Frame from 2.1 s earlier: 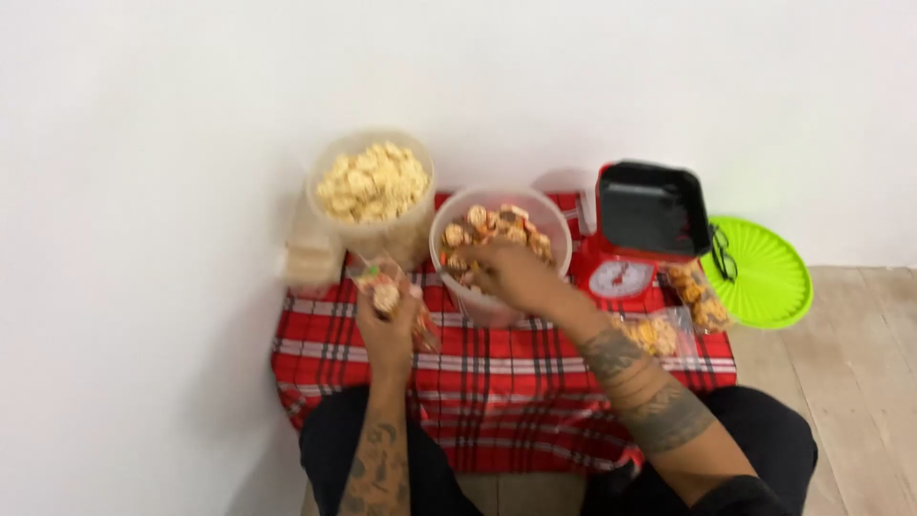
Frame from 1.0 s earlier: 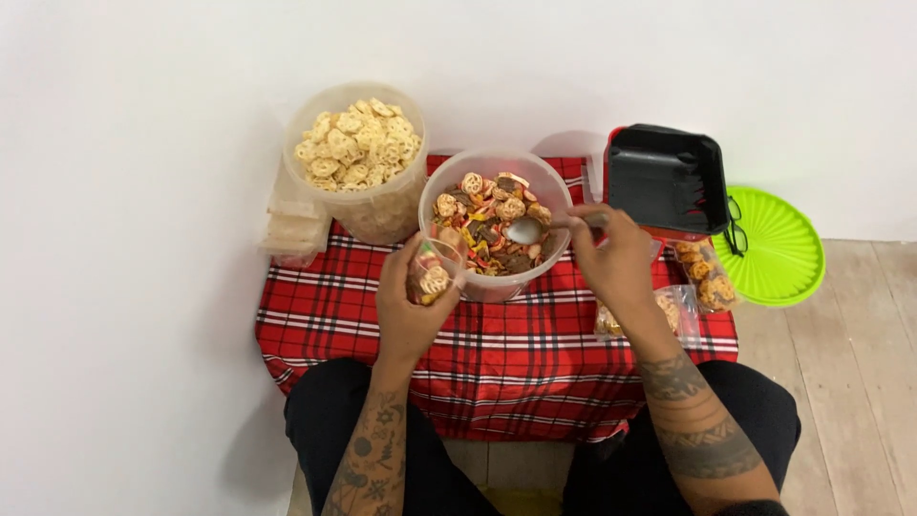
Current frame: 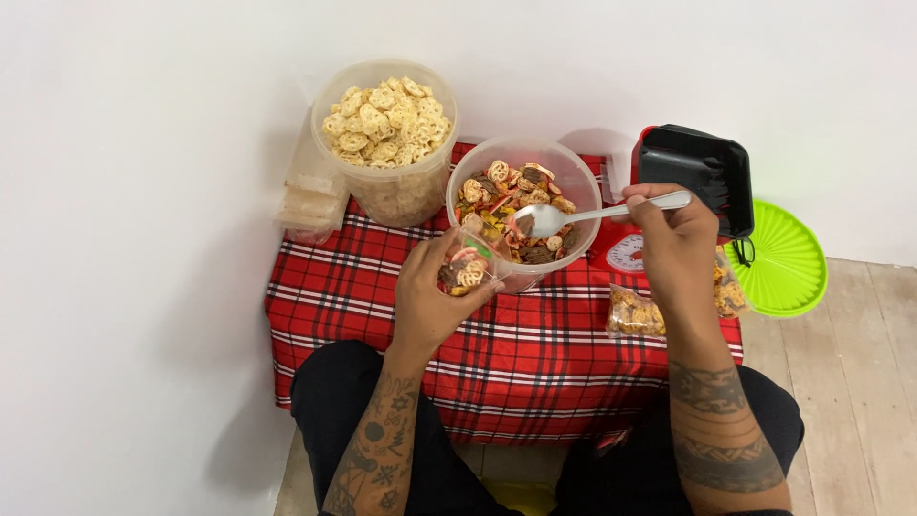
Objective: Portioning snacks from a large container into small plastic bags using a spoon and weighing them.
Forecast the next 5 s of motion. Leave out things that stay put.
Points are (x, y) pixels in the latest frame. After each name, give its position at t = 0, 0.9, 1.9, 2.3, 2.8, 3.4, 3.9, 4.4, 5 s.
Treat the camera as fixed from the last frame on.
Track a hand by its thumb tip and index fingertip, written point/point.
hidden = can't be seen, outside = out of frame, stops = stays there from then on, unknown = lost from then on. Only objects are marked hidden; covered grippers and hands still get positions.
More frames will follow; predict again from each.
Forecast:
metal spoon: (599, 214) (563, 294) (610, 293) (604, 300) (607, 300) (614, 314) (611, 318) (624, 307) (639, 326)
small clear bag of colorful mixed snacks: (467, 269) (485, 332) (516, 350) (515, 353) (515, 348) (521, 343) (524, 339) (536, 323) (568, 339)
left hand: (501, 287)/(459, 228) (499, 341)/(510, 297) (529, 345)/(556, 323) (533, 353)/(556, 317) (533, 355)/(551, 317) (548, 358)/(563, 303) (544, 353)/(559, 297) (561, 349)/(555, 289) (592, 362)/(584, 305)
right hand: (635, 204)/(626, 192) (570, 292)/(561, 297) (639, 274)/(626, 283) (616, 281)/(603, 285) (623, 287)/(607, 294) (643, 292)/(629, 303) (617, 307)/(608, 315) (629, 304)/(625, 309) (634, 322)/(636, 327)

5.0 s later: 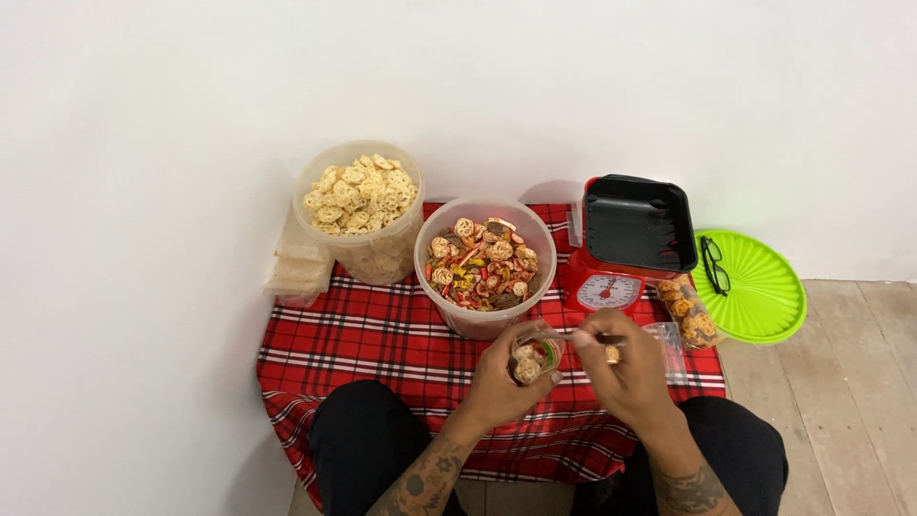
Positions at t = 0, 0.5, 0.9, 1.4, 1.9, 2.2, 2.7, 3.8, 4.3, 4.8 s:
metal spoon: (565, 338) (534, 343) (567, 287) (521, 280) stops
small clear bag of colorful mixed snacks: (530, 360) (496, 341) (486, 342) (472, 304) (577, 335) (553, 336) (546, 334) (570, 346) (544, 348) (542, 366)
left hand: (553, 379)/(543, 326) (521, 345)/(489, 297) (519, 337)/(484, 301) (510, 305)/(449, 259) (607, 305)/(599, 267) (521, 292)/(547, 280) (531, 291)/(549, 301) (546, 316)/(548, 302) (515, 319)/(514, 315) (517, 317)/(516, 318)
right hand: (578, 337)/(581, 342) (549, 354)/(553, 348) (603, 305)/(600, 302) (533, 303)/(583, 258) (619, 288)/(591, 278) (576, 290)/(544, 282) (558, 300)/(540, 299) (594, 307)/(578, 301) (568, 314)/(550, 310) (551, 320)/(546, 315)

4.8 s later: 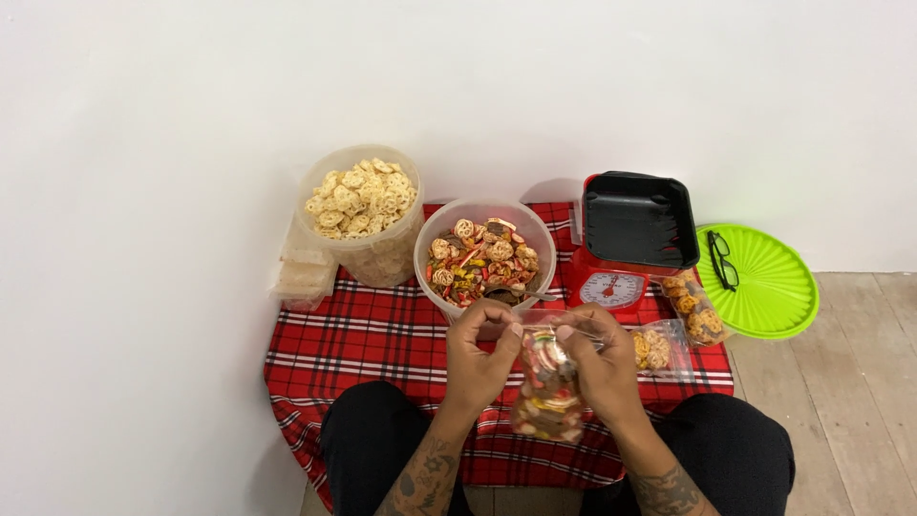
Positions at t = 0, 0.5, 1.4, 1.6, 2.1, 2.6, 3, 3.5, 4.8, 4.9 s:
small clear bag of colorful mixed snacks: (547, 377) (560, 380) (545, 351) (544, 355) (536, 347) (535, 351) (542, 354) stops
left hand: (520, 327)/(520, 328) (530, 335)/(533, 337) (546, 318)/(545, 318) (528, 306)/(538, 313) (517, 308)/(529, 312) (524, 313)/(536, 315) (538, 319)/(549, 326) (539, 323)/(547, 329) (523, 331)/(528, 327) (524, 332)/(529, 327)
right hand: (555, 329)/(550, 325) (566, 329)/(557, 332) (563, 307)/(554, 317) (562, 310)/(546, 310) (564, 313)/(562, 317) (553, 331)/(552, 323) (555, 335)/(552, 329) (552, 335)/(549, 330) (552, 312)/(547, 317) (551, 312)/(547, 316)

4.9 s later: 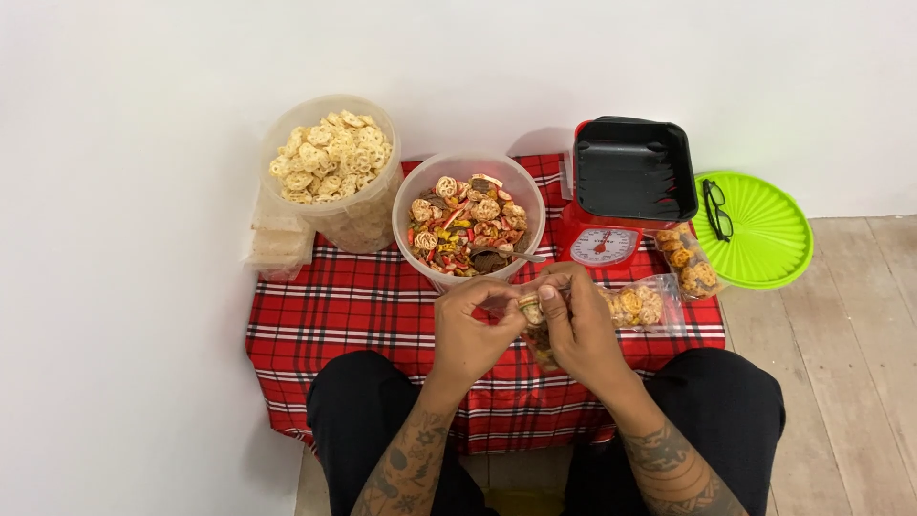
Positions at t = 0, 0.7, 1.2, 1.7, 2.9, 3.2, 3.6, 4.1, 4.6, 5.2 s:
small clear bag of colorful mixed snacks: (537, 325) (529, 307) (597, 273) (653, 151) (643, 162) (645, 160) (655, 138) (616, 281) (562, 299) (535, 285)
left hand: (516, 308)/(521, 303) (526, 299)/(521, 276) (596, 329)/(581, 299) (667, 219)/(641, 171) (666, 157)/(621, 139) (671, 154)/(615, 142) (696, 152)/(632, 137) (617, 330)/(598, 252) (546, 340)/(541, 298) (552, 324)/(521, 290)
right hand: (544, 286)/(540, 290) (550, 279)/(547, 282) (664, 237)/(655, 232) (683, 175)/(735, 163) (686, 160)/(698, 137) (685, 156)/(687, 137) (693, 156)/(685, 135) (610, 294)/(617, 269) (556, 324)/(574, 307) (588, 310)/(621, 281)

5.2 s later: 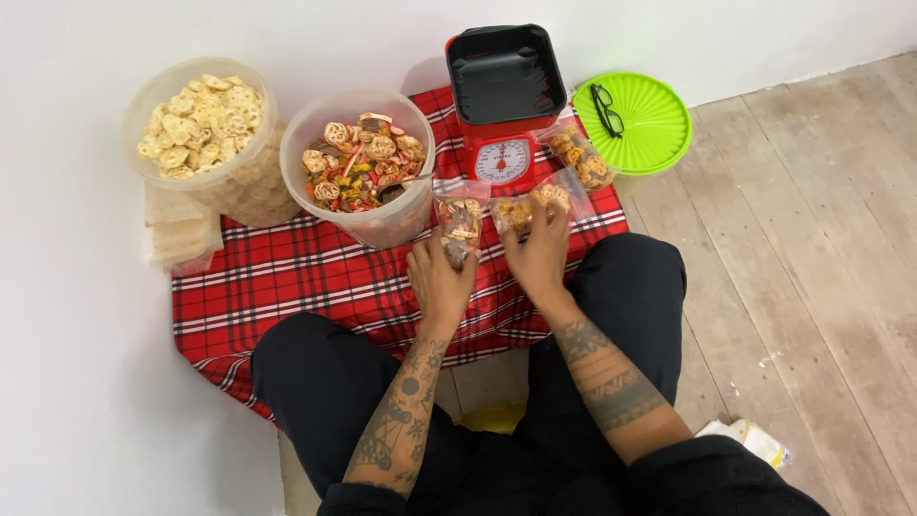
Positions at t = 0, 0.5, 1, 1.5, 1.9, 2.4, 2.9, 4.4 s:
small clear bag of colorful mixed snacks: (458, 224) (469, 224) (524, 214) (522, 197) (525, 208) stops
small clear bag of orange snacks: (536, 208) (535, 203) (552, 209) (538, 237) (552, 247) stops
left hand: (477, 255)/(440, 227) (481, 268)/(449, 221) (501, 250)/(505, 196) (469, 252)/(470, 235) (252, 251)/(245, 223) (69, 221)/(133, 216) (52, 227)/(111, 230) (425, 321)/(427, 252)
right hand: (507, 233)/(532, 198) (511, 226)/(528, 192) (557, 209)/(574, 180) (546, 206)/(570, 178) (375, 277)/(363, 279) (179, 223)/(149, 195) (150, 225)/(131, 211) (402, 294)/(390, 212)

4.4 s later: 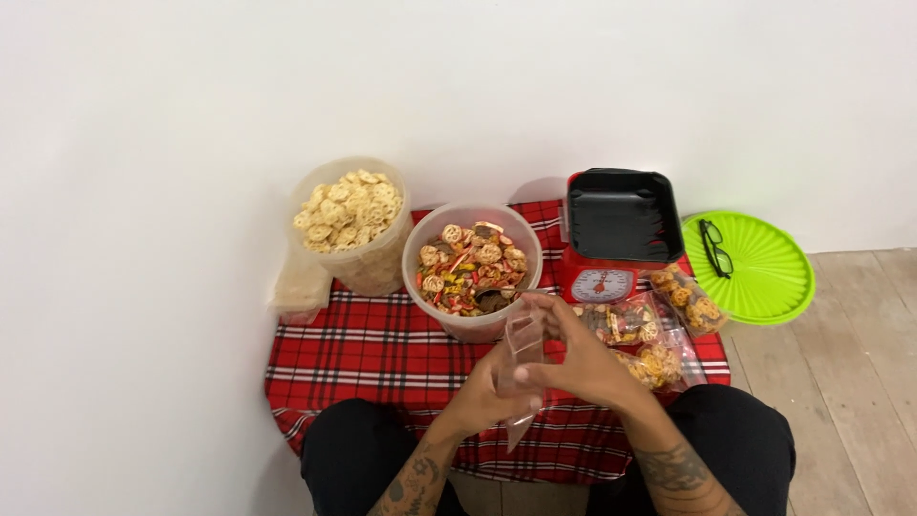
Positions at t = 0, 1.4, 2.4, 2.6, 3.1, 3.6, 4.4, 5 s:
metal spoon: (507, 297) (507, 297) (507, 297) (524, 293) (526, 251) (527, 235) (532, 254) (494, 295)
small clear plastic zip bag: (523, 373) (509, 370) (408, 334) (407, 325) (415, 311) (415, 314) (420, 314) (443, 322)
left hand: (536, 405)/(543, 338) (534, 394)/(502, 327) (414, 321)/(401, 278) (430, 315)/(397, 280) (445, 298)/(406, 264) (445, 299)/(408, 265) (458, 309)/(404, 261) (475, 336)/(439, 286)
right hand: (522, 376)/(519, 297) (527, 401)/(512, 343) (554, 311)/(569, 284) (536, 298)/(557, 263) (524, 246)/(523, 238) (534, 223)/(538, 222) (560, 239)/(552, 241) (517, 291)/(517, 285)

